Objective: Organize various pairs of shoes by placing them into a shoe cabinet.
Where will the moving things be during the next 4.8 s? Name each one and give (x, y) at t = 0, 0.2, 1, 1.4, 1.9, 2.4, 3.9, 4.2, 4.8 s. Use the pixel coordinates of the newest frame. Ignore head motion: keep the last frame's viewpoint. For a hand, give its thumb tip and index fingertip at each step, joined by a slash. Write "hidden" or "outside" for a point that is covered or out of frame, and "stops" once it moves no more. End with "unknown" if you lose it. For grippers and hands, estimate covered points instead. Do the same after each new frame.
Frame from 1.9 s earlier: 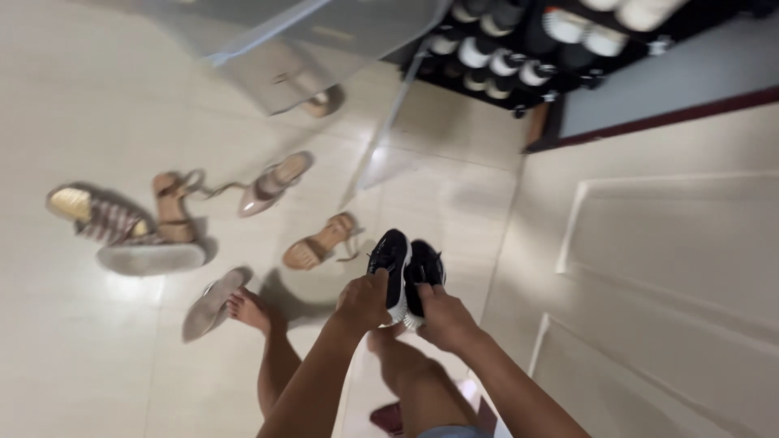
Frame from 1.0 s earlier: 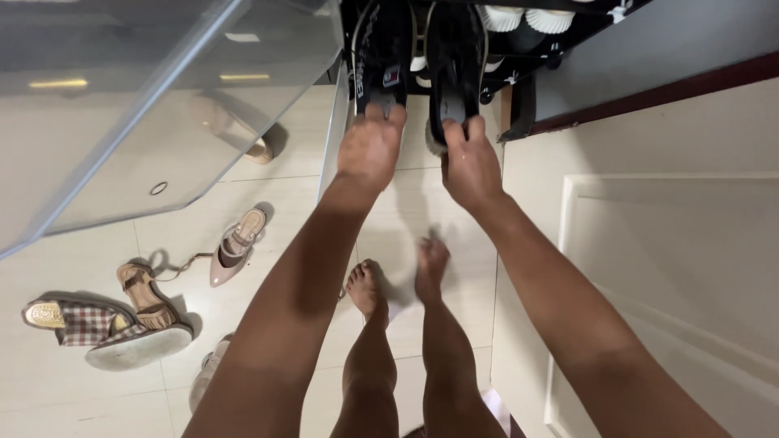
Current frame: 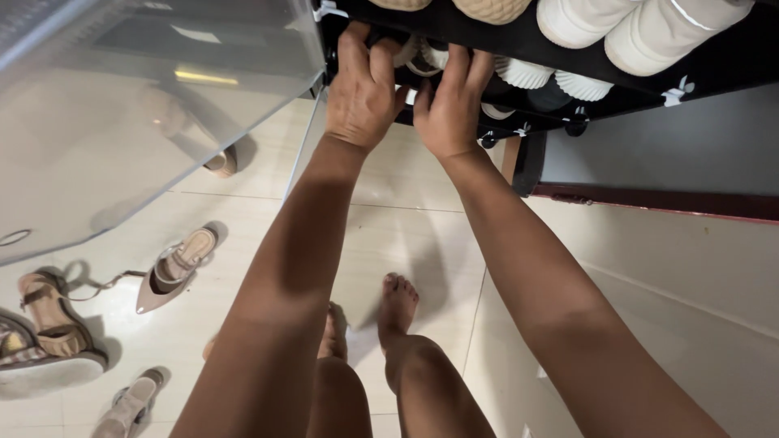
black sneaker with white sole: (396, 46) (380, 42) (387, 47) (400, 38) stops
tan ankle-strap sandal: (236, 332) (236, 332) (236, 332) (236, 332) (236, 332) (236, 332) (236, 332) (236, 332) (211, 356)
left hand: (389, 73)/(388, 42) (394, 60)/(364, 18) (396, 53)/(363, 31) (368, 263)/(341, 227) (277, 410)/(239, 385) outside (178, 429)/(179, 422) (172, 399)/(172, 397) (156, 392)/(148, 383)
right hand: (430, 85)/(454, 34) (421, 73)/(440, 36) (426, 65)/(461, 35) (372, 257)/(403, 222) (321, 345)/(326, 304) (255, 395)/(262, 368) (206, 372)/(214, 355) (207, 344)/(212, 329) (206, 370)/(214, 358)

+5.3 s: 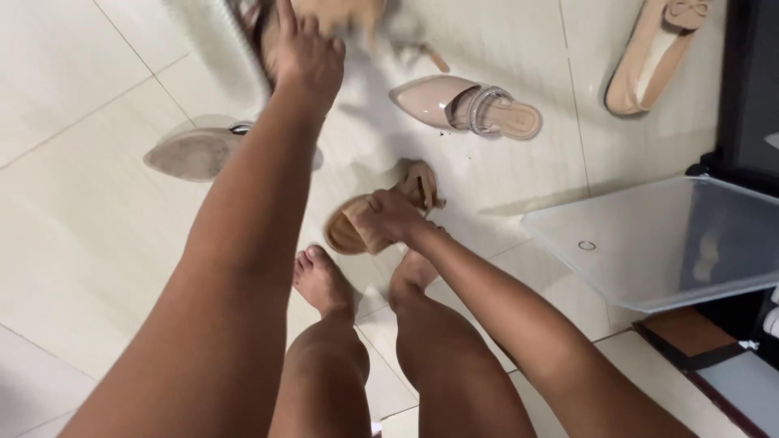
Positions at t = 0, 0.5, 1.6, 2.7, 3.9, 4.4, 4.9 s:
tan ankle-strap sandal: (383, 209) (473, 196) outside outside outside outside outside
tan ankle-strap sandal: (319, 17) (275, 145) outside outside outside outside outside
left hand: (326, 62)/(321, 35) (242, 127)/(256, 124) unknown
right hand: (356, 214)/(366, 212) (510, 187)/(506, 199) outside outside outside outside outside

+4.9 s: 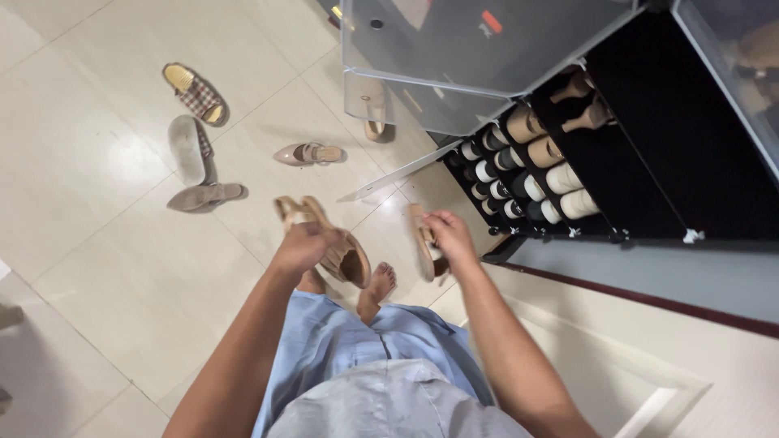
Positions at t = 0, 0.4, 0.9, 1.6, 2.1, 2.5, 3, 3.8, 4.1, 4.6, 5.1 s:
tan ankle-strap sandal: (426, 243) (498, 210) (463, 197) (393, 210) (394, 222) (393, 243) (394, 265) (376, 244) (384, 247) (493, 213) (634, 195)
tan ankle-strap sandal: (329, 241) (340, 240) (358, 206) (345, 232) (342, 218) (349, 212) (372, 207) (381, 196) (385, 196) (469, 222) (608, 185)
left hand: (337, 233)/(338, 239) (362, 243)/(347, 251) (375, 251)/(366, 220) (381, 270)/(380, 228) (368, 262)/(373, 238) (360, 271)/(379, 242) (356, 260)/(376, 258) (331, 211)/(354, 179) (367, 247)/(357, 188) (387, 257)/(378, 197) (394, 249)/(392, 194)
right hand: (425, 217)/(422, 219) (483, 237)/(485, 201) (456, 226)/(447, 211) (396, 251)/(392, 232) (393, 261)/(389, 242) (410, 272)/(412, 228) (428, 240)/(402, 210) (411, 244)/(417, 235) (409, 244)/(418, 233) (486, 250)/(500, 257) (599, 209)/(598, 219)

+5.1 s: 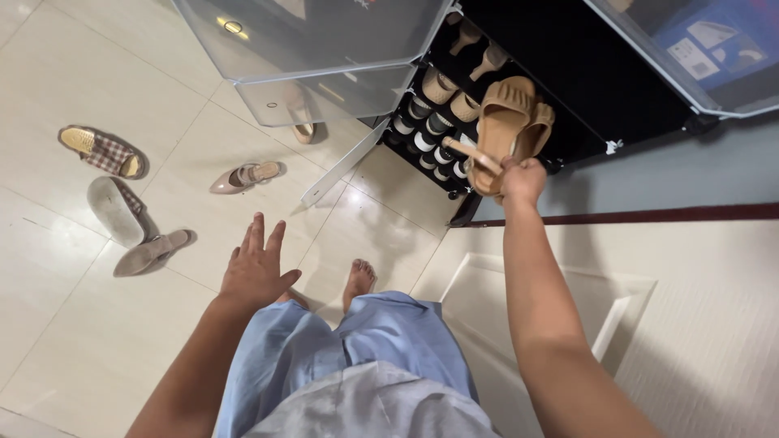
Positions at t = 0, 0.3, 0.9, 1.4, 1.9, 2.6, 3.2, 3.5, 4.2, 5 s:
tan ankle-strap sandal: (534, 131) (549, 113) (538, 97) (542, 87) stops
tan ankle-strap sandal: (500, 131) (516, 104) (502, 77) (509, 66) stops
glossy pink pointed mule: (246, 178) (246, 178) (246, 178) (246, 178) (246, 178) (246, 178) (246, 178) (246, 178) (246, 178) (262, 198)
glossy pink pointed mule: (152, 253) (152, 253) (152, 253) (152, 253) (152, 253) (152, 253) (152, 253) (152, 253) (152, 253) (168, 280)
left hand: (299, 276)/(278, 221) (315, 256)/(308, 204) (327, 245)/(309, 201) (328, 253)/(309, 218) (334, 254)/(316, 223) (334, 233)/(315, 210) (272, 247)/(252, 229) (195, 284)/(174, 270) (161, 295)/(148, 298) (178, 291)/(182, 292)
right hand: (507, 156)/(509, 166) (527, 119)/(530, 121) (530, 71)/(546, 75) (485, 120)/(509, 111) (454, 179)/(468, 163) (434, 140)/(444, 118) (374, 232)/(378, 225) (287, 262)/(291, 255) (229, 247)/(236, 242) (258, 216)/(250, 209)

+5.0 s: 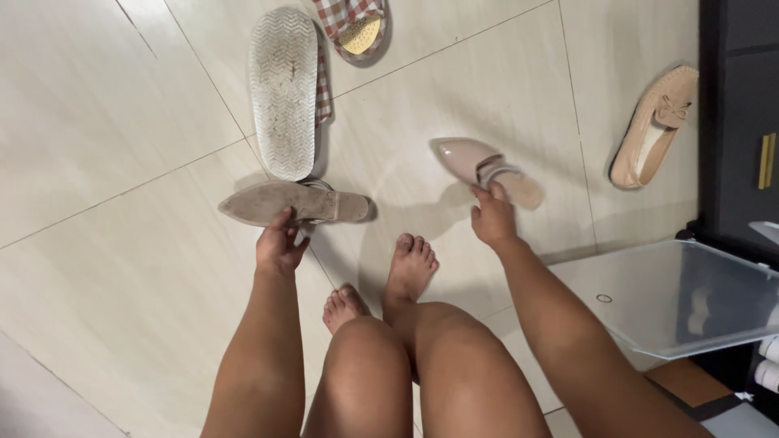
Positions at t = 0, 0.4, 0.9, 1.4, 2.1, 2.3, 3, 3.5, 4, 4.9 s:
glossy pink pointed mule: (487, 170) (414, 225) outside outside outside outside outside outside outside outside
glossy pink pointed mule: (295, 204) (267, 225) outside hidden hidden hidden hidden hidden hidden hidden
left hand: (287, 211)/(290, 210) (286, 228)/(284, 216) outside unknown
right hand: (473, 208)/(472, 187) (470, 228)/(494, 214) outside unknown

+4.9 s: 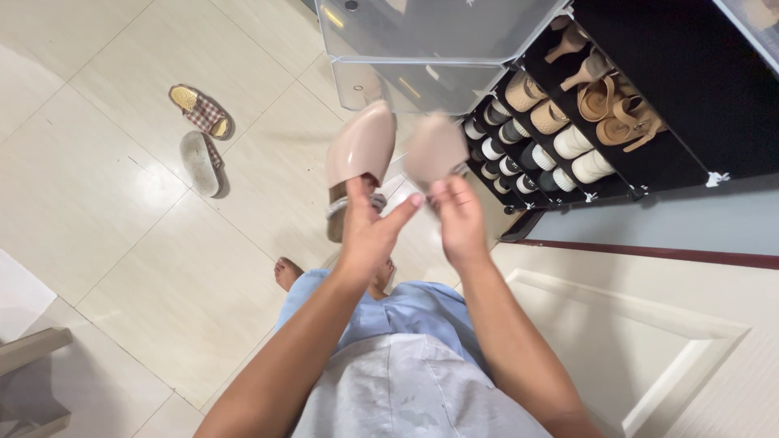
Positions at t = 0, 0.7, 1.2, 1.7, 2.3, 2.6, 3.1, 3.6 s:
glossy pink pointed mule: (436, 156) (450, 148) (539, 154) (500, 265) (524, 222) (507, 199) (495, 196) (571, 178)
glossy pink pointed mule: (359, 164) (390, 158) (496, 165) (552, 193) (486, 204) (473, 178) (469, 171) (539, 176)
left hand: (418, 196)/(370, 155) (428, 175)/(406, 173) (519, 190)/(512, 190) (538, 238)/(529, 217) (497, 219)/(478, 204) (495, 234)/(458, 181) (482, 216)/(455, 177) (448, 190)/(424, 161)
right hand: (443, 188)/(434, 185) (421, 199)/(429, 172) (495, 195)/(516, 186) (537, 214)/(539, 209) (525, 198)/(504, 193) (509, 174)/(491, 157) (498, 171)/(484, 160) (552, 173)/(558, 187)

